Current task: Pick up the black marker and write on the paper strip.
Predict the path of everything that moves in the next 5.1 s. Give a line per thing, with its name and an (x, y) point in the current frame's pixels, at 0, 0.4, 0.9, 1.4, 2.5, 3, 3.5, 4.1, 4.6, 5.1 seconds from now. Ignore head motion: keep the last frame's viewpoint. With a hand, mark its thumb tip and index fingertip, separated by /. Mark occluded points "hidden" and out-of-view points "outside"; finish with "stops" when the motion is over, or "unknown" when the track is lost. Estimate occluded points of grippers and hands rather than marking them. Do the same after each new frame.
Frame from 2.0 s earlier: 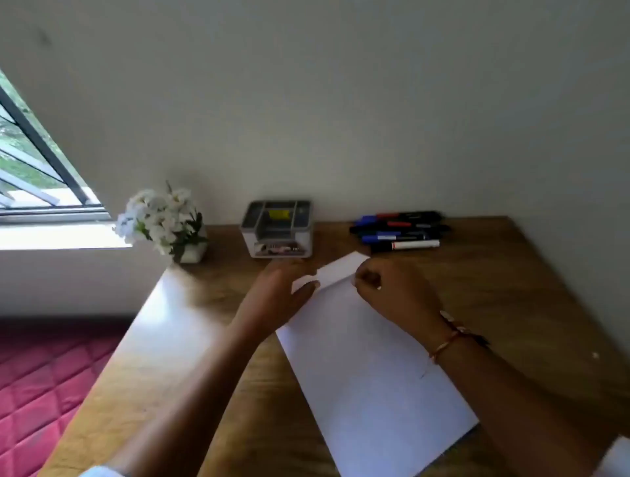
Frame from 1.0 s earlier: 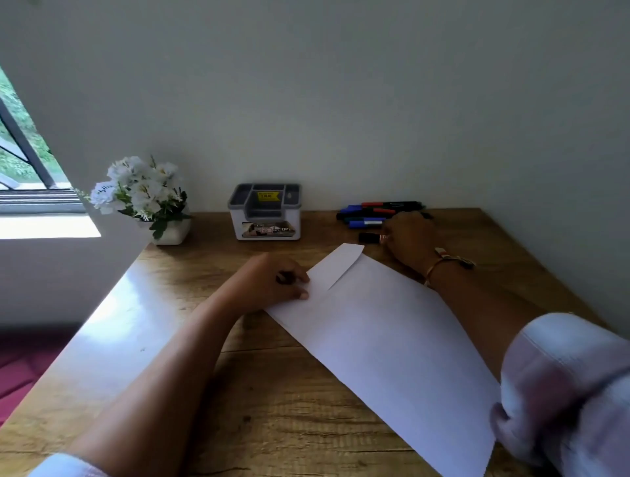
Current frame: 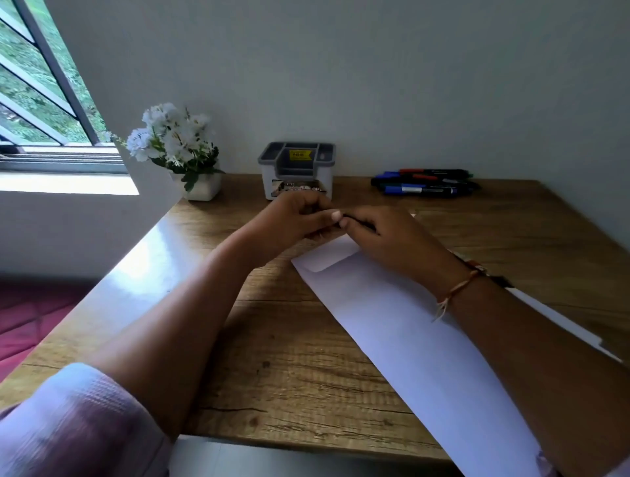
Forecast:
black marker with white barrel: (360, 222) (357, 222) (378, 241) (357, 201) (331, 245) (334, 242) (334, 242) (339, 240) (340, 239) (344, 237)
left hand: (342, 216)/(339, 220) (335, 210)/(335, 218) (322, 237)/(322, 236) (308, 264)/(321, 252) (293, 260)/(313, 251) stops
right hand: (343, 219)/(337, 227) (341, 218)/(336, 234) (367, 211)/(344, 209) (335, 215)/(323, 224) (310, 257)/(308, 258) (311, 254)/(313, 258) (313, 252)/(316, 258) (318, 249)/(320, 256) (320, 248)/(322, 254) (322, 245)/(324, 251)

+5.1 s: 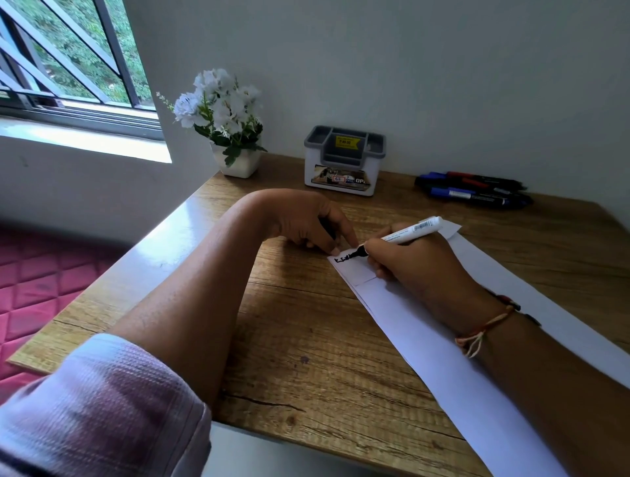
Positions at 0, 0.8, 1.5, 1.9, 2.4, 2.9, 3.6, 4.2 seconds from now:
black marker with white barrel: (399, 236) (403, 236) (404, 237) (407, 235) (410, 234) (413, 233) (419, 231) (436, 204)
left hand: (333, 252)/(356, 245) (333, 252)/(357, 246) (333, 252)/(356, 245) (333, 252)/(357, 245) (334, 252)/(357, 245) (334, 253)/(357, 245) (336, 251)/(358, 244) (350, 201)/(360, 192)
right hand: (368, 241)/(367, 247) (372, 238)/(373, 243) (374, 243)/(377, 252) (376, 241)/(380, 249) (379, 238)/(382, 248) (382, 237)/(384, 245) (389, 230)/(390, 241) (417, 191)/(411, 193)

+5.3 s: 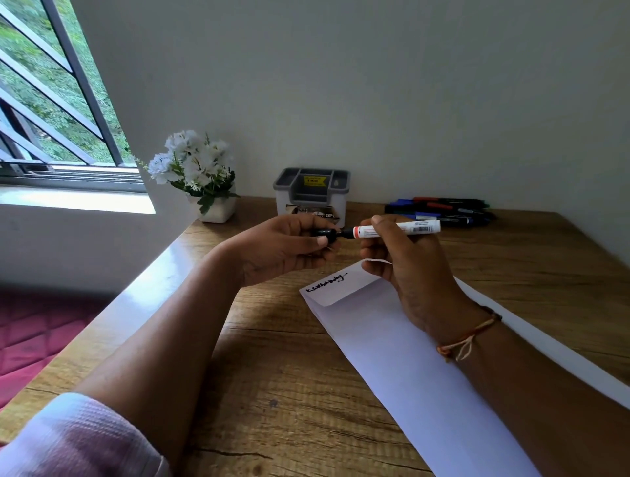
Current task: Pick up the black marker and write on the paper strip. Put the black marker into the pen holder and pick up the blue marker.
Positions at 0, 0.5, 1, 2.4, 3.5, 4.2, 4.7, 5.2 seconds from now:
black marker with white barrel: (392, 229) (403, 223) (393, 225) (392, 229) (383, 217) (337, 170) (334, 177) (334, 177)
blue marker with black and white barrel: (440, 218) (440, 218) (440, 218) (440, 218) (440, 218) (440, 218) (440, 218) (418, 216)
left hand: (325, 243)/(339, 233) (327, 236)/(339, 226) (332, 247)/(339, 234) (335, 245)/(341, 230) (331, 225)/(337, 215) (340, 164)/(340, 146) (388, 202)/(395, 193) unknown
right hand: (375, 218)/(368, 223) (391, 210)/(378, 216) (382, 216)/(368, 215) (380, 219)/(371, 218) (392, 204)/(371, 212) (368, 225)/(368, 239) (365, 255)/(368, 259) (364, 269)/(370, 258)

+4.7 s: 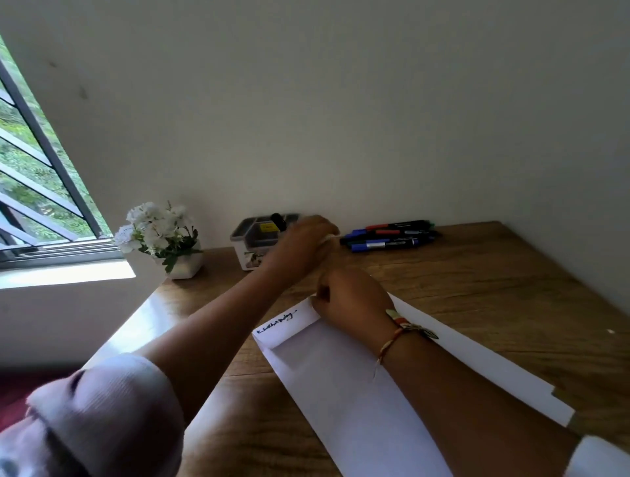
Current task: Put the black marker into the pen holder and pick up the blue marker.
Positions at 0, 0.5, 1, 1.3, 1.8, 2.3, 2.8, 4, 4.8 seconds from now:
blue marker with black and white barrel: (385, 244) (363, 246) (339, 248) (320, 261) (328, 269) (333, 262) (334, 276) (325, 289) (328, 285)
right hand: (311, 291)/(318, 294) (314, 303)/(322, 292) (318, 278)/(323, 287) (301, 252)/(308, 277) (312, 255)/(297, 265) (329, 240)/(297, 252) (307, 267)/(303, 275) (300, 301)/(317, 311) (305, 299)/(316, 308)

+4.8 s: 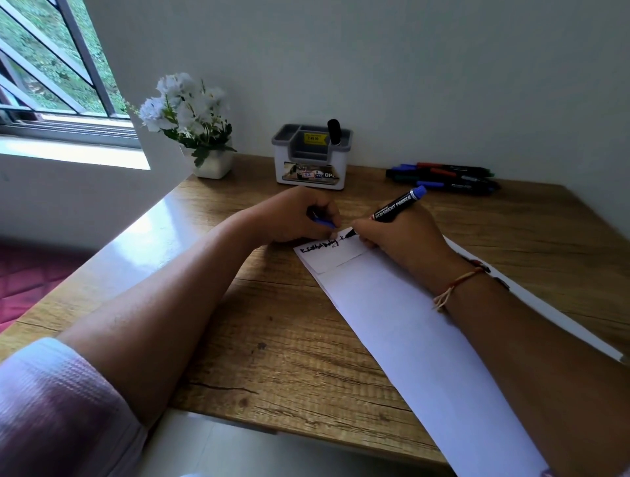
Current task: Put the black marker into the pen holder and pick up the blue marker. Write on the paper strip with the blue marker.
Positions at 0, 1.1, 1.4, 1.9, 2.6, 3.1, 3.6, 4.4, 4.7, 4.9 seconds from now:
blue marker with black and white barrel: (389, 210) (391, 209) (402, 204) (393, 190) (385, 190) (391, 184) (338, 139) (274, 121) (277, 123) (279, 125)
left hand: (334, 236)/(339, 225) (334, 236)/(340, 226) (335, 234)/(342, 224) (332, 203)/(339, 181) (339, 207)/(344, 189) (340, 191)/(352, 189) (301, 145)/(298, 131) (275, 124)/(277, 103) (326, 106)/(326, 95) (399, 173)/(410, 166)
right hand: (356, 222)/(364, 233) (359, 221)/(367, 232) (369, 209)/(372, 221) (385, 172)/(369, 190) (381, 172)/(369, 188) (382, 171)/(370, 183) (403, 154)/(386, 167) (370, 183)/(368, 199) (367, 206)/(367, 211) (371, 219)/(381, 220)

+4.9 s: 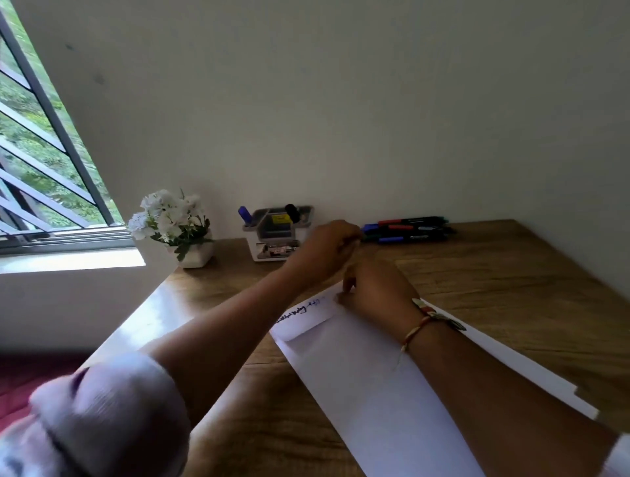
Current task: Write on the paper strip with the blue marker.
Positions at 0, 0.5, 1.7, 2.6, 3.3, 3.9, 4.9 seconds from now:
slim blue marker with black barrel: (412, 238) (412, 238) (338, 256) (347, 265) (352, 272) (348, 274) (347, 277)
left hand: (352, 241)/(361, 233) (373, 248)/(387, 229) (305, 279)/(302, 264) (300, 265)/(315, 262) (299, 288)/(308, 286) (313, 321)/(319, 297) (314, 317)/(319, 295)
right hand: (334, 286)/(345, 284) (334, 293)/(345, 285) (313, 269)/(323, 275) (324, 253)/(306, 262) (329, 276)/(325, 273) (330, 287)/(331, 296) (325, 294)/(330, 296)

